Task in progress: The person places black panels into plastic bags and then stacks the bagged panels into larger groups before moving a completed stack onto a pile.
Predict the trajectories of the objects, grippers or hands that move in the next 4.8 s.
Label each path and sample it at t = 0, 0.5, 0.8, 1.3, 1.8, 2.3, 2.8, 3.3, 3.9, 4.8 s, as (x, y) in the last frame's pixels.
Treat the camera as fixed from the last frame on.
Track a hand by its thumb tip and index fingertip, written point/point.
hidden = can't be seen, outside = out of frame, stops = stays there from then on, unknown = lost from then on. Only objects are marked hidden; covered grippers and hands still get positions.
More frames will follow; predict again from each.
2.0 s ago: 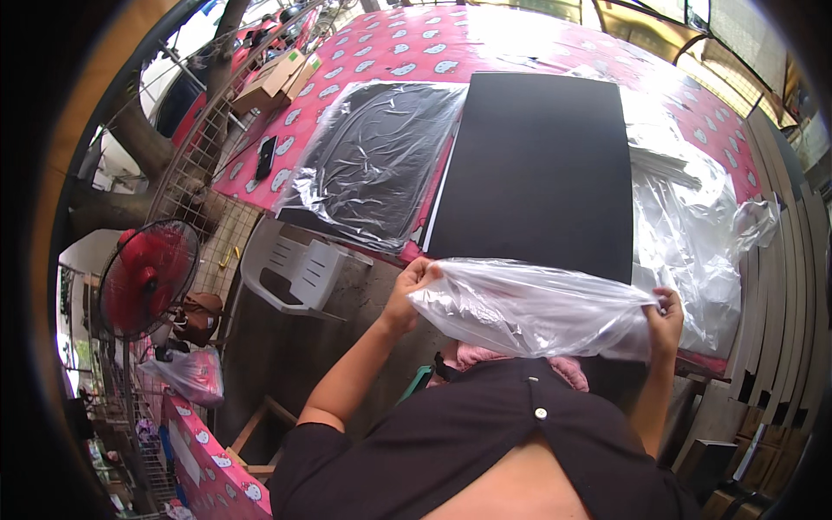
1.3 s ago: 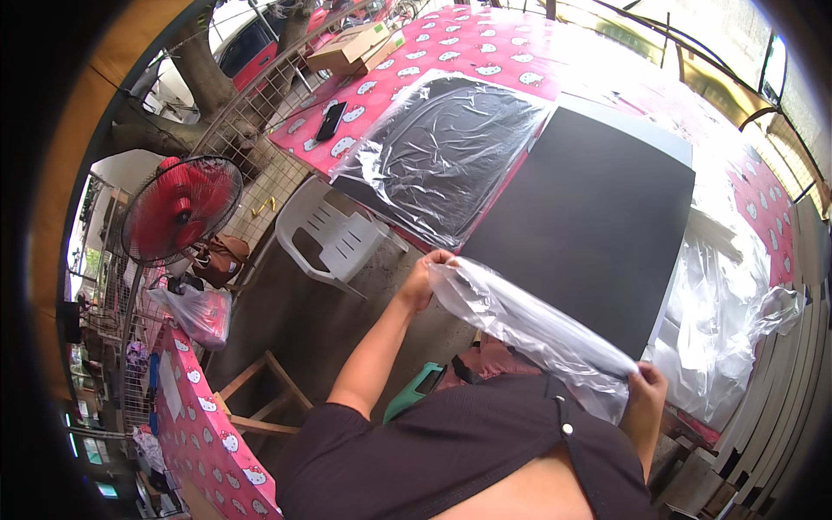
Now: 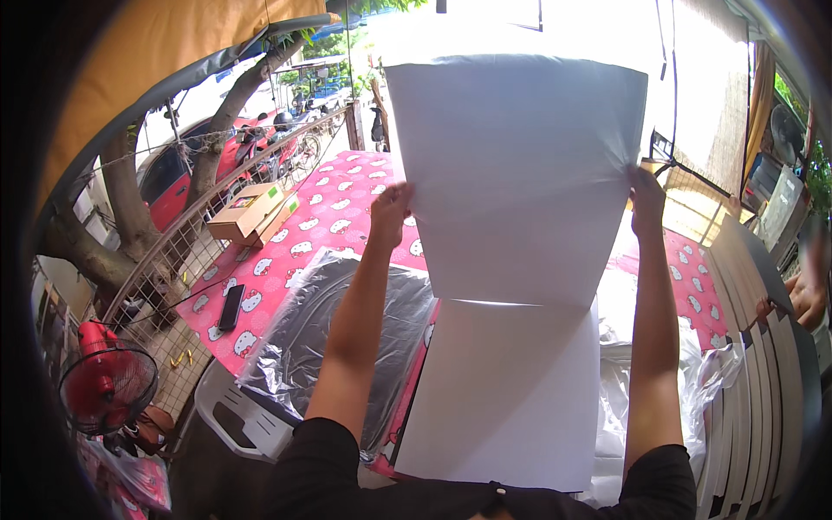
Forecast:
clear plastic bag: (517, 120) (526, 131) (517, 139) (512, 127) (466, 324) (477, 478) (352, 394) (351, 336) (422, 365) (422, 365)
black panel with white back: (517, 185) (521, 183) (516, 184) (520, 218) (475, 415) (474, 493) (350, 406) (351, 339) (422, 365) (422, 365)
left hand: (413, 185)/(416, 181) (408, 134)/(406, 133) (419, 182)/(412, 175) (450, 261)/(407, 177) (361, 393)/(344, 359) outside (243, 427)/(253, 426) (247, 373)/(246, 361) outside/(718, 515) unknown
right hand: (637, 171)/(634, 161) (656, 104)/(650, 89) (646, 158)/(645, 133) (639, 150)/(648, 136) (582, 318)/(572, 288) (607, 518)/(602, 504) (457, 496)/(463, 479) (371, 464)/(378, 450) outside unknown

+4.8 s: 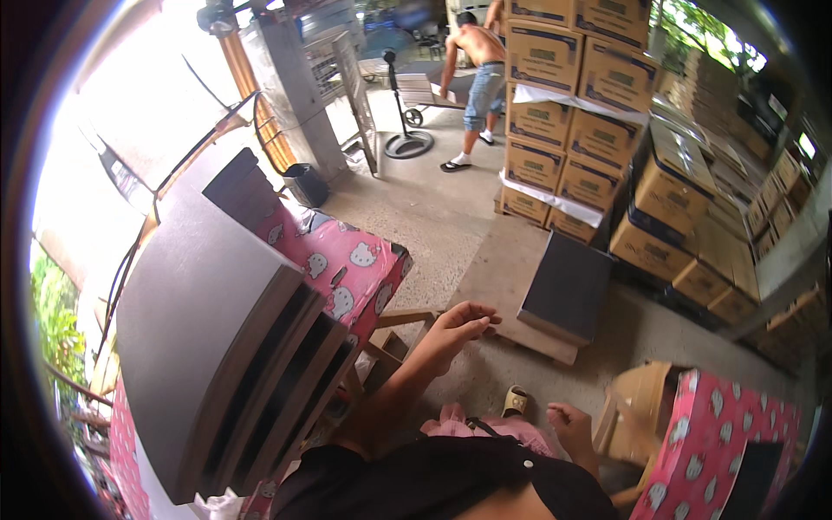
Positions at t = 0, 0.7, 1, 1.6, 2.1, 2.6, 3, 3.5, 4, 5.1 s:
bundle of black panels: hidden hidden (216, 111) (216, 111) (216, 111) (216, 111) (216, 111) (216, 111) (216, 111) (187, 177)
left hand: (483, 319)/(491, 311) (342, 162)/(326, 150) unknown
right hand: (548, 410)/(550, 404) (558, 147)/(554, 139) unknown

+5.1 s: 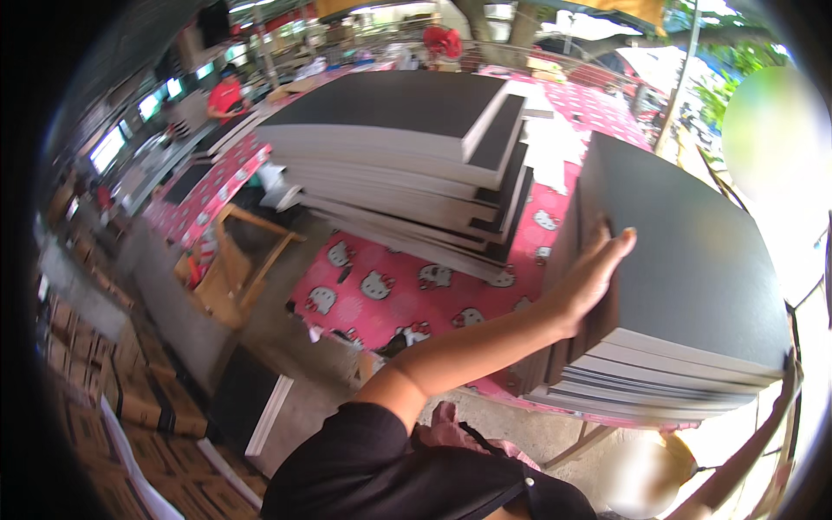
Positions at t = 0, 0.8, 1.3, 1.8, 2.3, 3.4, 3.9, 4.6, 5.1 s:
bundle of black panels: (686, 253) (631, 311) (416, 257) (300, 229) (367, 274) (249, 156) (245, 161) stops
left hand: (628, 234)/(607, 224) (604, 180)/(562, 172) (309, 206)/(317, 157) (244, 208)/(231, 163) (266, 207)/(277, 142) (282, 233)/(295, 199) (279, 235)/(284, 205) (272, 224)/(283, 201) (273, 225)/(279, 200)
right hand: (791, 350)/(785, 356) (779, 379)/(767, 381) (617, 445)/(630, 434) (435, 379)/(472, 361) (503, 395)/(513, 386) (311, 197)/(323, 199) (308, 191)/(313, 184) (300, 207)/(308, 203) (312, 209)/(312, 204)

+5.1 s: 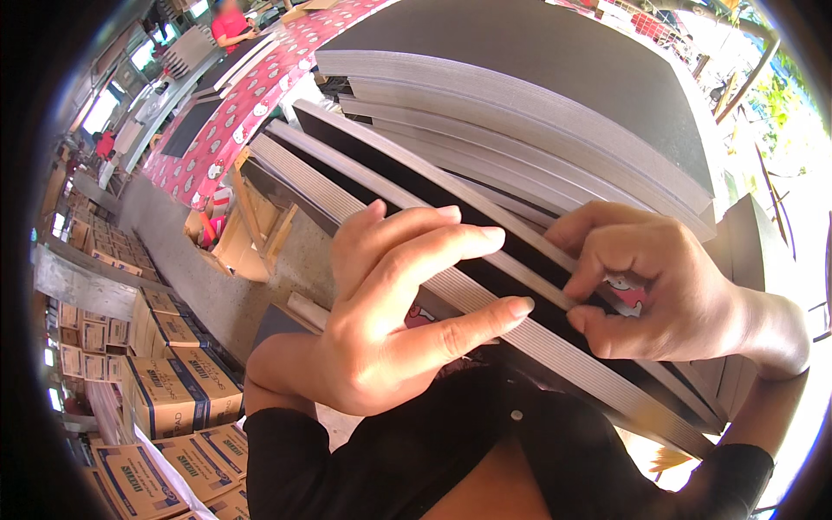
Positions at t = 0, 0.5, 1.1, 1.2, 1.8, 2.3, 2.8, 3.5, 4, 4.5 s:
bundle of black panels: (487, 279) (490, 272) (487, 264) (491, 261) (485, 264) (577, 382) (563, 345) (523, 340) (526, 349) (558, 349)
thin set of black panels: (763, 244) (763, 244) (763, 244) (763, 244) (763, 244) (763, 244) (763, 244) (780, 374) (780, 368) hidden
left hand: (467, 325)/(517, 303) (472, 331)/(505, 320) (471, 335)/(493, 326) (470, 334)/(490, 329) (470, 341)/(487, 330) (477, 385)/(443, 314) (445, 339)/(418, 267) (403, 300)/(375, 255) (420, 318)/(382, 268) (454, 307)/(488, 234)
right hand: (585, 323)/(576, 307) (570, 358)/(565, 326) (569, 354)/(560, 320) (568, 367)/(560, 330) (572, 364)/(563, 321) (761, 373)/(767, 348) (741, 415)/(744, 402) (749, 413)/(754, 398) (766, 403)/(776, 388) unknown

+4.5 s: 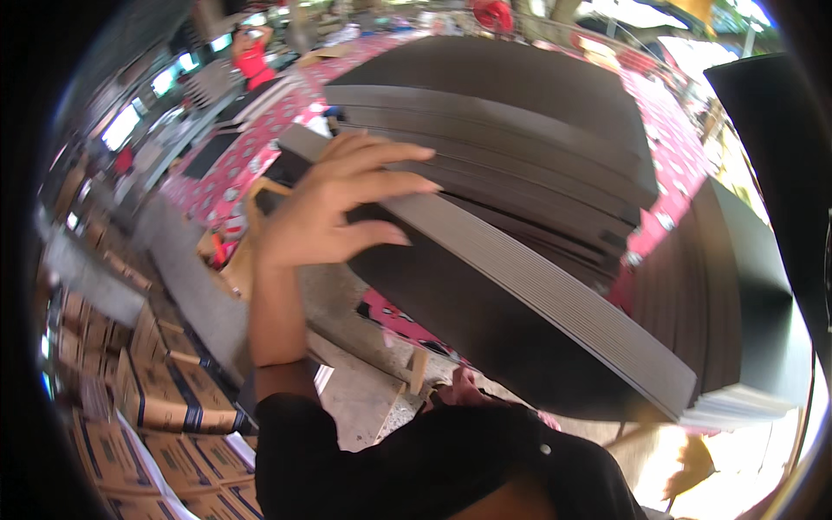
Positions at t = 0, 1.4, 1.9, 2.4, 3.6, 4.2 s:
bundle of black panels: (494, 286) (406, 314) (419, 299) (426, 301) (468, 279) (498, 256)
thin set of black panels: (780, 156) (455, 268) (448, 252) (448, 255) hidden hidden
left hand: (400, 242)/(422, 183) (369, 296)/(398, 169) (373, 287)/(393, 166) (384, 281)/(397, 170) (303, 213)/(337, 168) (353, 238)/(345, 229)
right hand: (815, 286)/(820, 266) (381, 175)/(408, 182) (470, 248)/(473, 246) (473, 257)/(478, 245) (657, 416)/(660, 417) (601, 388)/(609, 398)

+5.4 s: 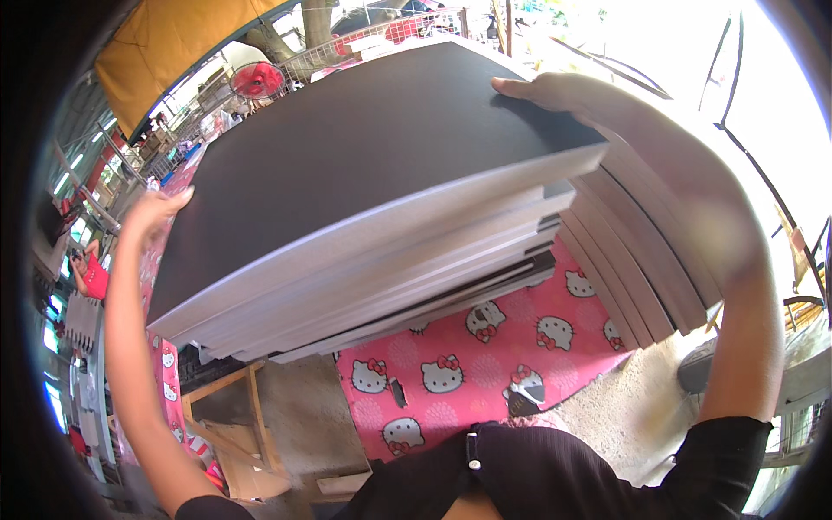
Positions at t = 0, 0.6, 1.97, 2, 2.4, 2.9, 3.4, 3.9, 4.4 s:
bundle of black panels: (377, 169) (287, 214) stops
second bundle of black panels: (663, 221) (663, 221) (642, 186) (640, 183) (655, 163) stops
left hand: (187, 201)/(170, 205) (631, 444)/(583, 345) (603, 233)/(591, 231) (588, 254)/(571, 247) (419, 402)/(381, 402) (436, 410)/(391, 408) (435, 408)/(396, 403) unknown
right hand: (495, 85)/(528, 86) (767, 171)/(770, 181) (766, 201)/(764, 195) (767, 202)/(766, 192) (522, 374)/(497, 357) (376, 347)/(339, 341) (363, 346)/(322, 335) (331, 360)/(286, 347) (302, 354)/(257, 345)

